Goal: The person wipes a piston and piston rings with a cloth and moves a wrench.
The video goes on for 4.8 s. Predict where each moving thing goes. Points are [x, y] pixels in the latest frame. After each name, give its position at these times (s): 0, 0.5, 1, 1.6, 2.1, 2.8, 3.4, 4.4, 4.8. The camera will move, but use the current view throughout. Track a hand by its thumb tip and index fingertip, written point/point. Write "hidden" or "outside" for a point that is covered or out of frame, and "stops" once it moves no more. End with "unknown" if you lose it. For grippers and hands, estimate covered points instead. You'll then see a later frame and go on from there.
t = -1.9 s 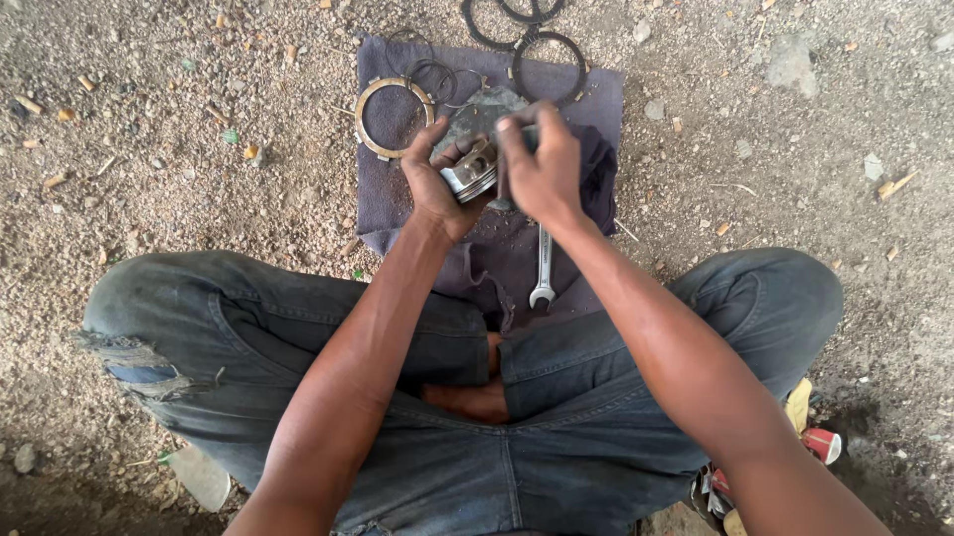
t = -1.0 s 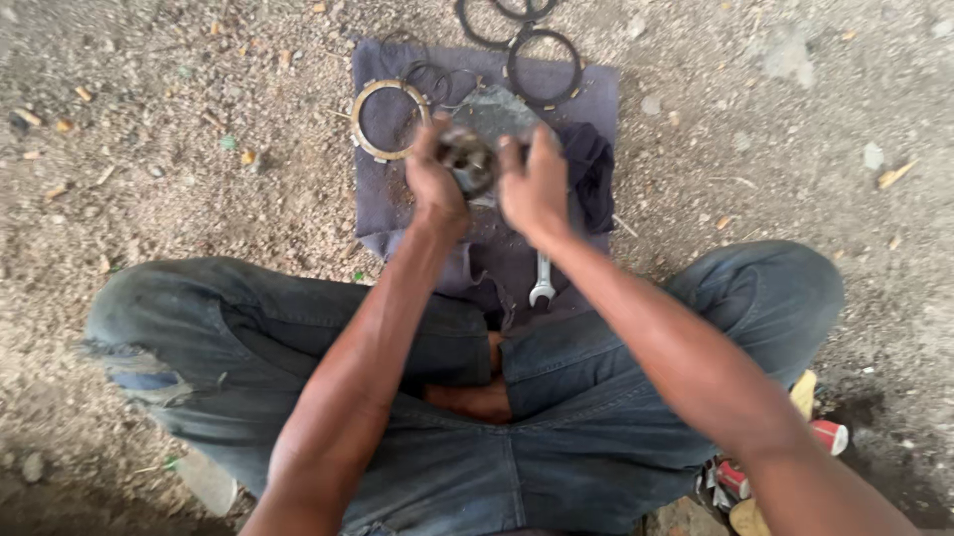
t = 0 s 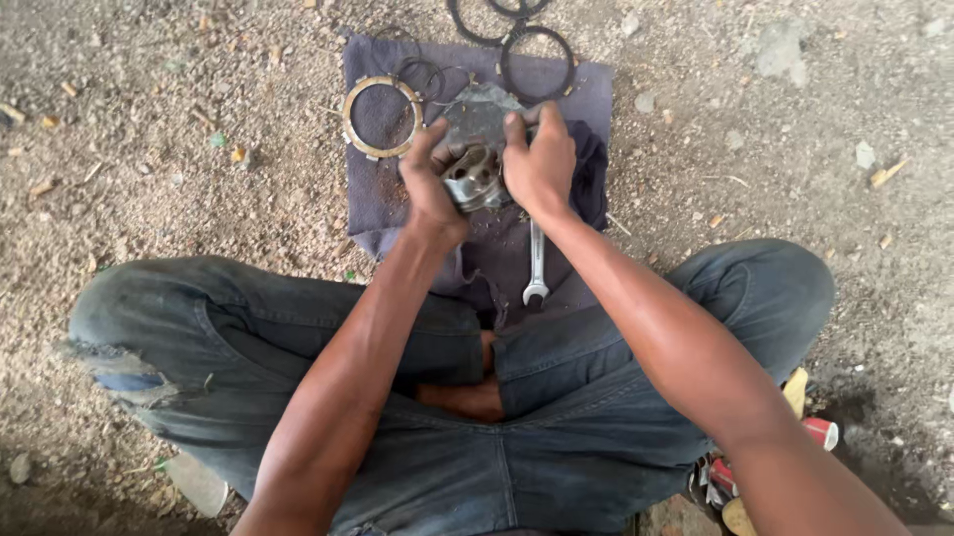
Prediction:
silver metal piston: [473, 177] [470, 170] [469, 161] [468, 173] [473, 175] [472, 161] [474, 164] [474, 161] [467, 152]
left hand: [436, 126]/[478, 144] [448, 127]/[476, 137] [463, 128]/[473, 135] [461, 137]/[460, 131] [470, 149]/[459, 131] [484, 141]/[464, 115] [488, 152]/[466, 124] [485, 148]/[467, 124] [475, 142]/[454, 116]
right hand: [512, 112]/[527, 123] [516, 103]/[519, 94] [513, 157]/[501, 154] [514, 154]/[481, 150] [513, 150]/[479, 143] [509, 132]/[511, 142] [517, 130]/[526, 144] [513, 130]/[519, 145] [509, 133]/[517, 139]

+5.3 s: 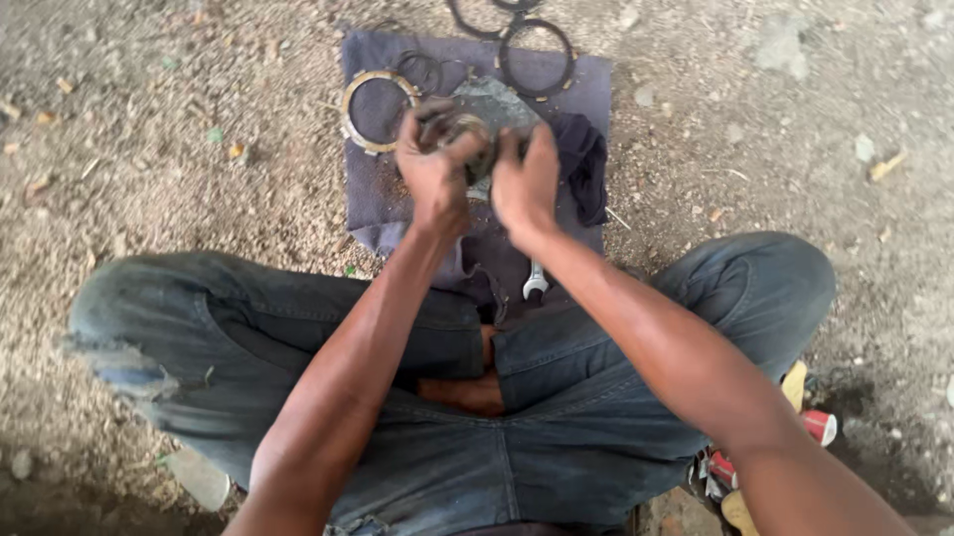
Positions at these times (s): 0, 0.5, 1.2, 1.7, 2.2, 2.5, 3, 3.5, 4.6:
silver metal piston: [464, 143] [465, 142] [470, 148] [484, 137] [479, 145] [478, 151] [472, 156] [481, 156] [475, 152]
small teal block with brown sandpaper: [513, 153] [518, 152] [542, 130] [534, 150] [528, 146] [512, 148] [505, 137] [515, 151] [503, 140]
left hand: [474, 143]/[449, 111] [479, 132]/[443, 99] [481, 126]/[461, 110] [497, 125]/[477, 140] [476, 117]/[467, 142] [478, 124]/[466, 142] [476, 130]/[474, 154] [480, 128]/[477, 161] [464, 117]/[468, 152]
right hand: [508, 126]/[515, 137] [511, 131]/[514, 135] [539, 98]/[547, 115] [528, 124]/[540, 133] [521, 119]/[530, 126] [504, 119]/[517, 119] [493, 115]/[505, 111] [505, 122]/[523, 128] [495, 116]/[504, 124]

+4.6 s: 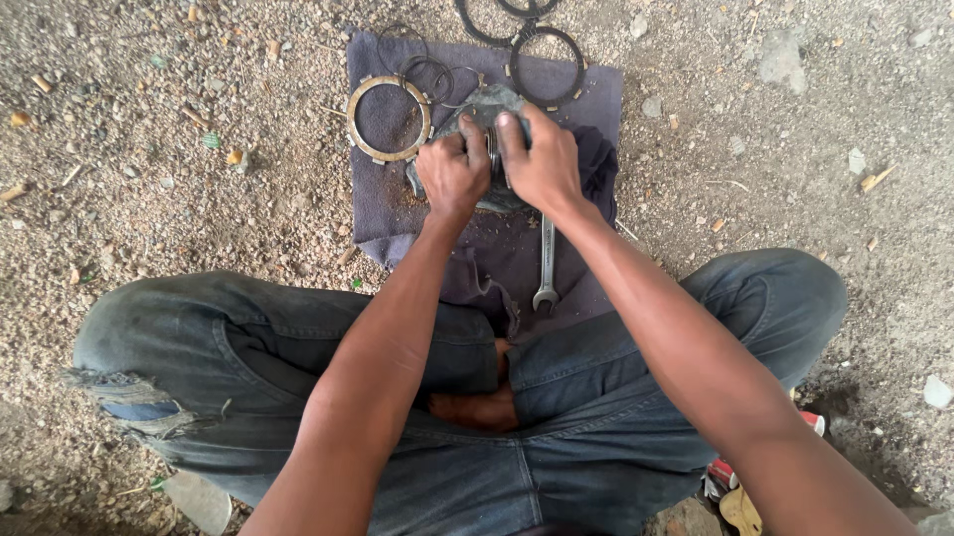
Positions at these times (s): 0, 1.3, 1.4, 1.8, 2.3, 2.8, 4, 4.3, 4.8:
silver metal piston: [479, 153] [479, 156] [478, 152] [479, 151] [481, 154] [481, 152] [492, 105] [484, 119] [474, 120]
small teal block with brown sandpaper: [511, 144] [509, 137] [510, 154] [508, 151] [510, 134] [506, 121] [568, 80] [541, 97] [527, 104]
left hand: [469, 118]/[471, 153] [479, 117]/[475, 143] [483, 118]/[477, 142] [480, 114]/[478, 143] [480, 116]/[476, 147] [478, 113]/[477, 146] [487, 90]/[486, 61] [474, 77]/[489, 67] [474, 74]/[475, 66]
right hand: [505, 120]/[512, 127] [497, 107]/[513, 124] [501, 123]/[513, 136] [498, 124]/[513, 138] [497, 106]/[509, 118] [490, 100]/[504, 111] [559, 74]/[544, 69] [523, 92]/[515, 91] [525, 105]/[496, 100]

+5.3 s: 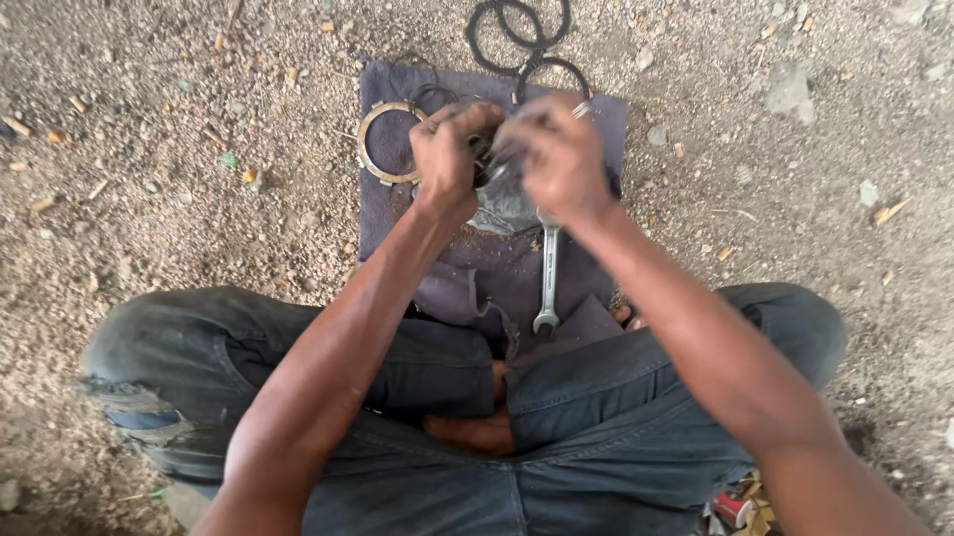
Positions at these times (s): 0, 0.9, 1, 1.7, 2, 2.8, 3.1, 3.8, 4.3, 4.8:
silver metal piston: [481, 153] [483, 156] [484, 161] [479, 156] [481, 157] [497, 152] [511, 145] [534, 136] [518, 146] [513, 148]
small teal block with brown sandpaper: [523, 146] [521, 152] [521, 148] [515, 162] [517, 157] [559, 133] [552, 136] [572, 130] [548, 153] [545, 160]
left hand: [485, 115]/[493, 110] [485, 119]/[495, 118] [485, 120]/[498, 117] [486, 124]/[494, 123] [481, 124]/[489, 128] [489, 111]/[497, 109] [505, 105]/[511, 101] [535, 98]/[536, 99] [511, 113]/[517, 116] [506, 114]/[510, 117]
right hand: [529, 149]/[503, 144] [522, 157]/[494, 159] [513, 151]/[492, 155] [499, 171]/[478, 178] [520, 169]/[492, 172] [564, 107]/[558, 112] [559, 110]/[554, 126] [567, 100]/[562, 132] [550, 110]/[552, 137] [548, 120]/[543, 131]

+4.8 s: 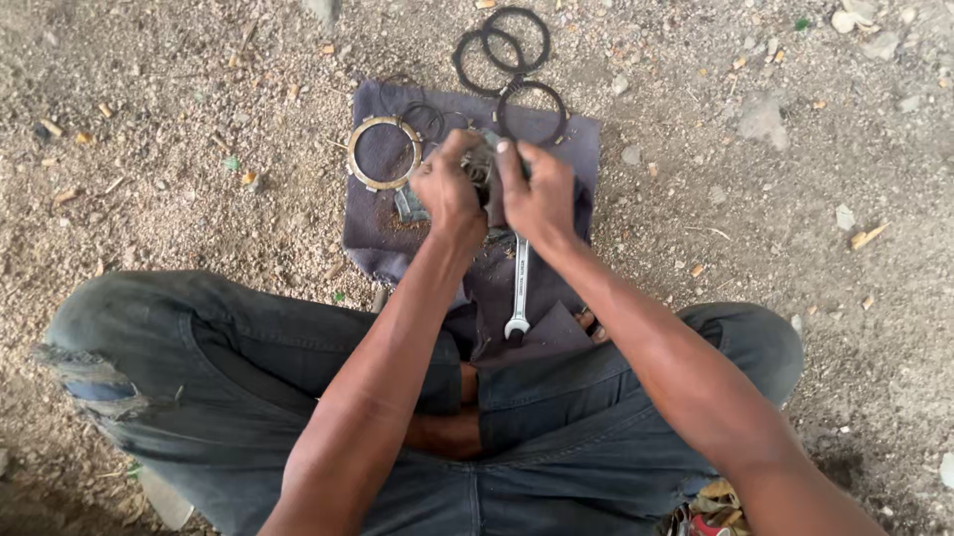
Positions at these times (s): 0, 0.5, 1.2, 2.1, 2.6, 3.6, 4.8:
silver metal piston: [475, 168] [468, 162] [465, 173] [472, 179] [476, 189] [457, 200] [460, 202]
small teal block with brown sandpaper: [504, 180] [494, 179] [499, 173] [508, 162] [546, 131] [479, 184] [492, 173]
left hand: [469, 138]/[474, 141] [462, 130]/[472, 134] [458, 142]/[463, 141] [464, 143]/[468, 141] [469, 156]/[479, 151] [450, 154]/[454, 156] [447, 161]/[456, 164]
right hand: [505, 144]/[504, 155] [494, 146]/[494, 149] [497, 138]/[496, 157] [500, 127]/[508, 153] [549, 91]/[537, 127] [465, 185]/[461, 175] [490, 177]/[461, 171]

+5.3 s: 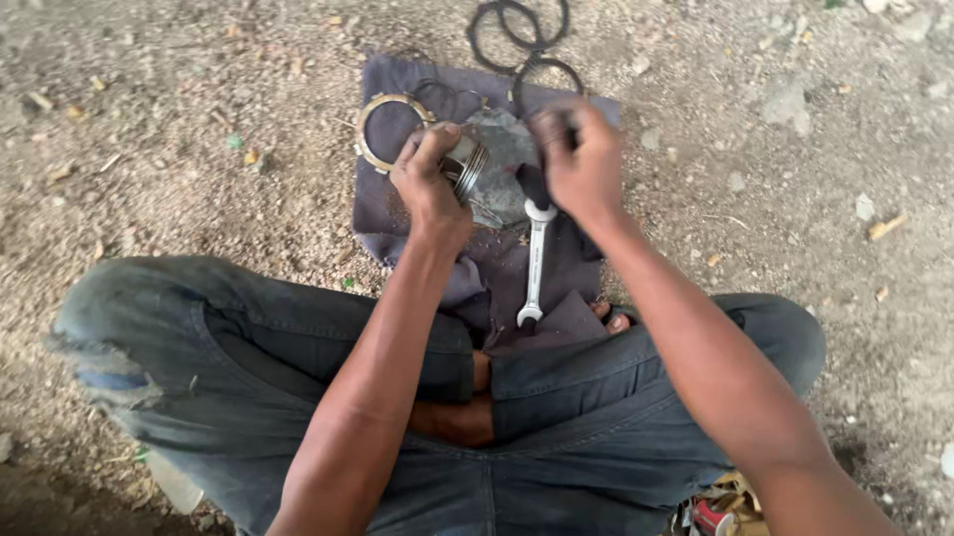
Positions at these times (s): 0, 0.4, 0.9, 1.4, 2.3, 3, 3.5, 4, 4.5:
small teal block with brown sandpaper: [555, 134] [513, 153] [523, 154] [512, 166] [526, 151] [525, 154] [522, 159] stops
left hand: [446, 134]/[452, 131] [471, 148]/[468, 145] [478, 149]/[477, 141] [471, 149]/[472, 150] [489, 148]/[484, 147] [489, 145]/[485, 146] [485, 139]/[481, 144] [485, 133]/[478, 133] [485, 136]/[482, 143]
right hand: [543, 116]/[542, 113] [510, 123]/[515, 142] [518, 130]/[517, 143] [511, 140]/[508, 143] [525, 132]/[531, 154] [522, 136]/[522, 159] [521, 138]/[525, 150] [519, 138]/[525, 150] [516, 140]/[527, 139]

